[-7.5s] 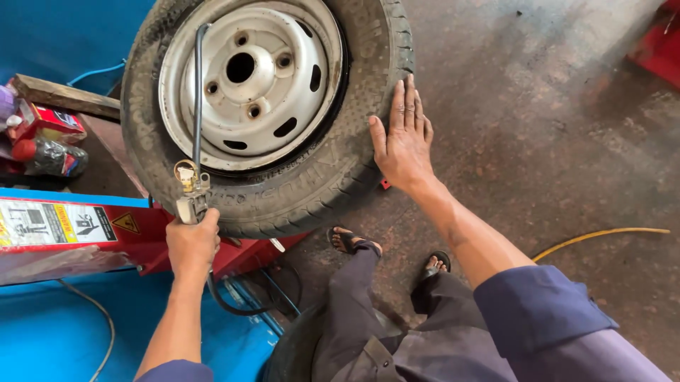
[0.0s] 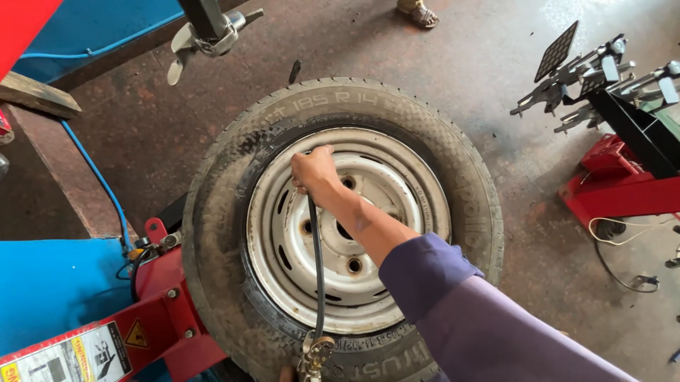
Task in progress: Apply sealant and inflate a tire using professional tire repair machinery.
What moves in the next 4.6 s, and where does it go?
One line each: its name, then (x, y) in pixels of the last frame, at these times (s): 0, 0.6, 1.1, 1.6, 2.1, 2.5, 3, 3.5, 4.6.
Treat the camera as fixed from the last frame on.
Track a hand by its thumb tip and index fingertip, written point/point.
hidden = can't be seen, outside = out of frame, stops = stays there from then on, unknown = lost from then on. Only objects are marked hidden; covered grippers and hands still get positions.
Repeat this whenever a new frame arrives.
metal tire inflator gun with black hose: (314, 354) (328, 361) (334, 354) (328, 351) (324, 350) (324, 350) (325, 348) (323, 354) (328, 355)
right hand: (297, 161)/(329, 149) (301, 167)/(304, 169) (308, 162)/(306, 164) (304, 153)/(303, 155) (304, 154)/(305, 156) (301, 155)/(303, 156) (297, 152)/(298, 154) (295, 149)/(297, 155) (290, 159)/(292, 165)

